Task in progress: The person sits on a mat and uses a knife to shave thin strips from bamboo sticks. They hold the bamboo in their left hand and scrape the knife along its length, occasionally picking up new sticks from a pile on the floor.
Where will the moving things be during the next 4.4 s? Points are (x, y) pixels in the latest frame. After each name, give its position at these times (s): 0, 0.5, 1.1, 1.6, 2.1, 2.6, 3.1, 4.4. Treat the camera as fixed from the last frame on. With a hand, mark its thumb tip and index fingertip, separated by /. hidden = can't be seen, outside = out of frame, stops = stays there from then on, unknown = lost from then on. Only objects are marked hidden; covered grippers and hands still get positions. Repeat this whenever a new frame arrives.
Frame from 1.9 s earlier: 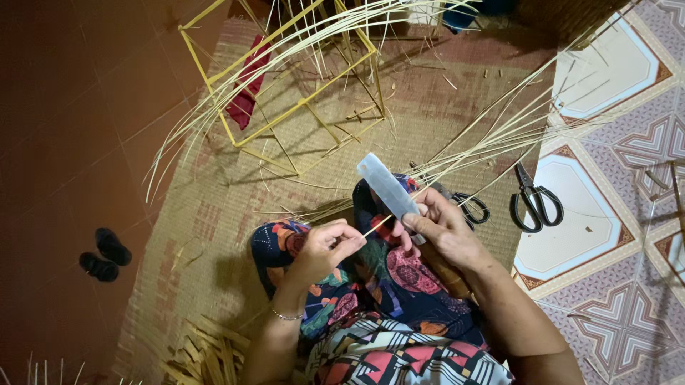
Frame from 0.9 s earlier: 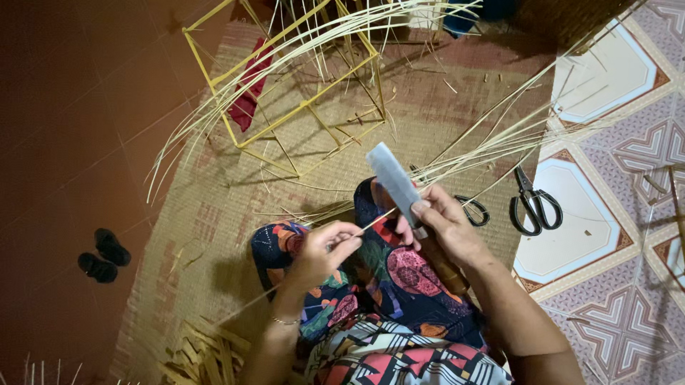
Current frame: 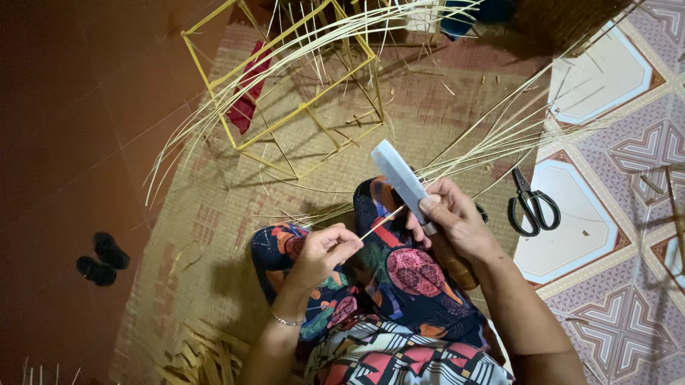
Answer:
knife with wooden handle: (423, 213) (428, 209) (450, 198) (425, 216) (452, 201) (497, 188) (490, 214) (427, 234)
thin bamboo strip: (380, 225) (382, 225) (384, 221) (383, 224) (389, 219) (411, 212) (388, 202) (392, 223)
left hand: (357, 245)/(360, 248) (340, 257)/(343, 258) (317, 266)/(320, 269) (365, 236)/(363, 238) (338, 250)/(337, 253) (332, 252)/(332, 255) (357, 220)/(362, 223) (386, 230)/(387, 223)
right hand: (423, 200)/(421, 198) (432, 195)/(431, 194) (456, 183)/(454, 185) (428, 204)/(427, 205) (458, 189)/(455, 189) (503, 176)/(504, 173) (493, 206)/(482, 186) (428, 224)/(418, 216)

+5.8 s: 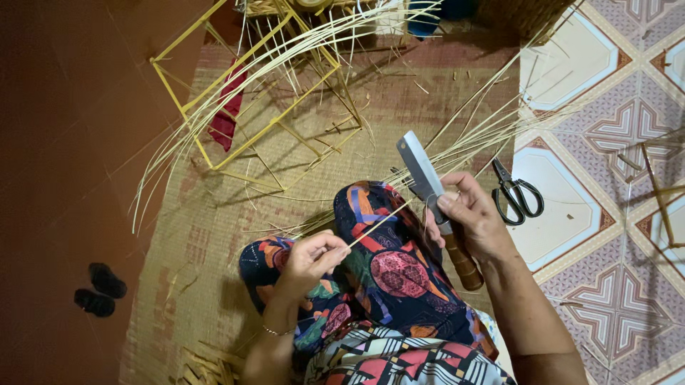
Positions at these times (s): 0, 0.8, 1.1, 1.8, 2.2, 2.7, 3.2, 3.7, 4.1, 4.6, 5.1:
knife with wooden handle: (438, 207) (410, 227) (421, 216) (428, 213) (442, 205) (411, 225) (436, 208) (463, 198) (497, 183) (475, 210) (489, 191)
thin bamboo strip: (380, 222) (378, 228) (379, 225) (380, 228) (380, 225) (374, 232) (376, 224) (383, 215) (394, 210) (362, 201) (371, 215)
left hand: (344, 251)/(346, 254) (365, 242)/(366, 243) (356, 248)/(356, 250) (345, 258)/(347, 261) (324, 270)/(325, 273) (353, 250)/(352, 250) (323, 263)/(323, 264) (302, 267)/(304, 266) (301, 266)/(304, 265) (333, 228)/(339, 226) (342, 233)/(349, 229)
right hand: (441, 200)/(436, 186) (410, 218)/(403, 210) (424, 207)/(416, 198) (431, 202)/(426, 197) (445, 194)/(443, 187) (413, 214)/(410, 210) (439, 199)/(435, 191) (466, 186)/(464, 180) (502, 169)/(503, 161) (474, 201)/(464, 181) (493, 183)/(487, 162)

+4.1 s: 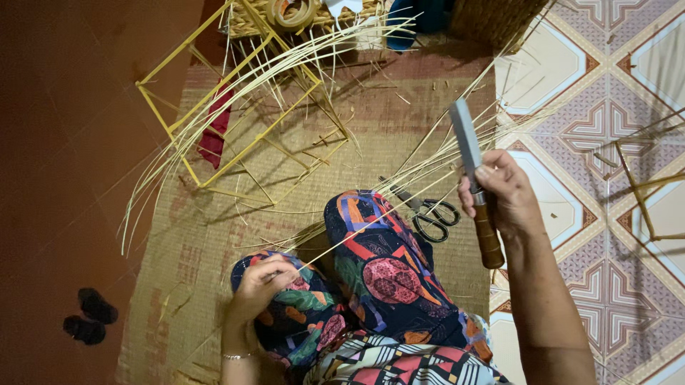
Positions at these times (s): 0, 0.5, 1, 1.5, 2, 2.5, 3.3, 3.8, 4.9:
knife with wooden handle: (476, 185) (457, 212) (469, 192) (395, 255) (442, 211) (405, 249) (554, 205) (536, 219) (530, 220)
thin bamboo strip: (380, 217) (348, 209) (358, 223) (358, 239) (368, 225) (369, 231) (318, 218) (178, 129) hidden
left hand: (292, 278)/(295, 278) (321, 238)/(326, 235) (330, 243)/(337, 238) (355, 244)/(357, 243) (352, 242)/(357, 239) (359, 242)/(364, 239) (307, 222)/(310, 218) (225, 104)/(226, 104) (350, 205)/(352, 201)
right hand: (479, 171)/(480, 164) (455, 203)/(445, 185) (471, 185)/(465, 165) (395, 245)/(378, 219) (442, 202)/(439, 173) (406, 241)/(398, 204) (559, 197)/(589, 171) (542, 210)/(540, 194) (539, 206)/(533, 187)

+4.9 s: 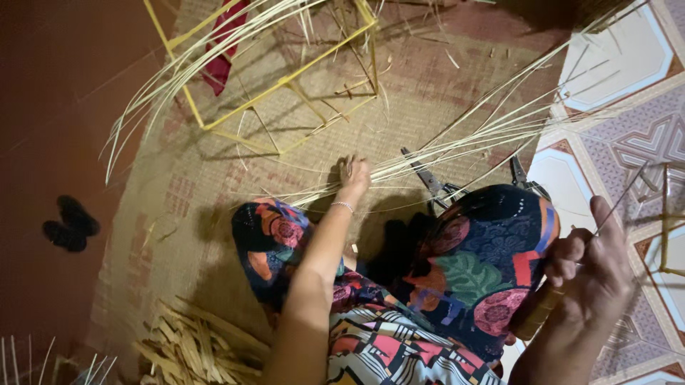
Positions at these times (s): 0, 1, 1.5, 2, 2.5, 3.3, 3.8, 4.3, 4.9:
knife with wooden handle: (583, 251) (476, 264) (426, 252) (410, 258) (431, 250) (420, 257) (431, 250) (444, 237) (409, 249)
thin bamboo strip: (396, 163) (390, 193) (374, 229) (375, 228) (385, 233) (423, 228) (422, 230) (419, 222) (423, 221)
left hand: (364, 169)/(367, 164) (365, 201)/(370, 195) (346, 238)/(350, 231) (378, 235)/(379, 230) (365, 243)/(365, 235) (368, 253)/(369, 250) (348, 258)/(353, 259) (322, 261)/(325, 261) (367, 255)/(369, 245)
right hand: (604, 241)/(599, 212) (482, 253)/(469, 196) (425, 244)/(414, 210) (406, 250)/(399, 227) (432, 240)/(431, 224) (421, 253)/(415, 238) (434, 244)/(431, 232) (448, 230)/(446, 219) (410, 245)/(409, 234)

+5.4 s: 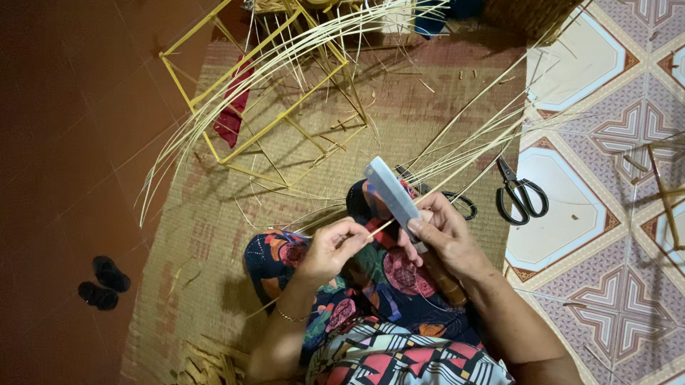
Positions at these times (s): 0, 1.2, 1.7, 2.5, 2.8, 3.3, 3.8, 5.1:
knife with wooden handle: (413, 228) (417, 225) (425, 226) (459, 211) (465, 209) (522, 185) (447, 219) (495, 199)
thin bamboo strip: (412, 206) (394, 218) (397, 224) (403, 222) (407, 221) (398, 200) (396, 218) (428, 197)
left hand: (366, 237)/(369, 240) (379, 230)/(380, 228) (376, 234)/(381, 236) (350, 252)/(353, 256) (344, 256)/(347, 259) (332, 249)/(335, 252) (351, 243)/(353, 247) (363, 228)/(364, 225)
right hand: (412, 221)/(411, 213) (417, 221)/(418, 209) (426, 222)/(424, 209) (459, 204)/(459, 196) (466, 201)/(466, 193) (518, 174)/(518, 164) (448, 212)/(443, 197) (498, 193)/(492, 175)

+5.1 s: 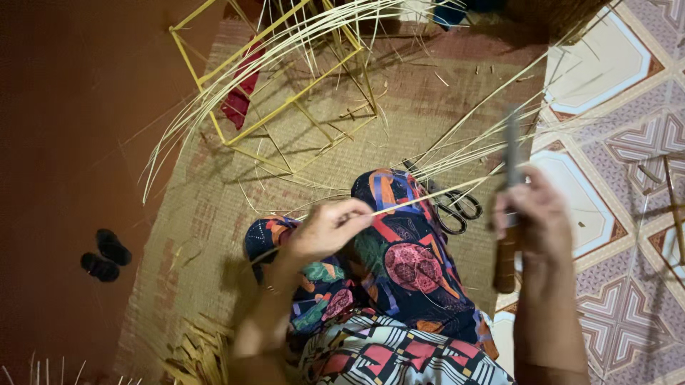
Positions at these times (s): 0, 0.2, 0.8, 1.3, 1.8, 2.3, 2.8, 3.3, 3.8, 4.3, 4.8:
knife with wooden handle: (510, 198) (569, 180) (419, 237) (448, 218) (462, 206) (417, 233) (445, 213) (455, 206) (434, 220) (454, 205) (501, 192)
thin bamboo strip: (439, 192) (463, 192) (430, 203) (423, 213) (427, 207) (423, 204) (415, 208) (404, 208) (410, 212) (411, 208) (400, 191)
left hand: (370, 220)/(372, 218) (341, 231)/(346, 230) (390, 228)/(392, 231) (374, 239)/(379, 243) (349, 249)/(353, 251) (382, 231)/(382, 231) (339, 248)/(340, 251) (313, 247)/(316, 245) (378, 231)/(377, 231) (351, 243)/(349, 241) (322, 244)/(323, 241)
right hand: (513, 191)/(507, 173) (575, 175)/(573, 153) (416, 230)/(410, 218) (448, 211)/(447, 203) (463, 202)/(467, 194) (416, 225)/(412, 217) (449, 203)/(448, 200) (456, 198)/(461, 192) (435, 211)/(435, 205) (455, 199)/(458, 191) (502, 175)/(500, 172)

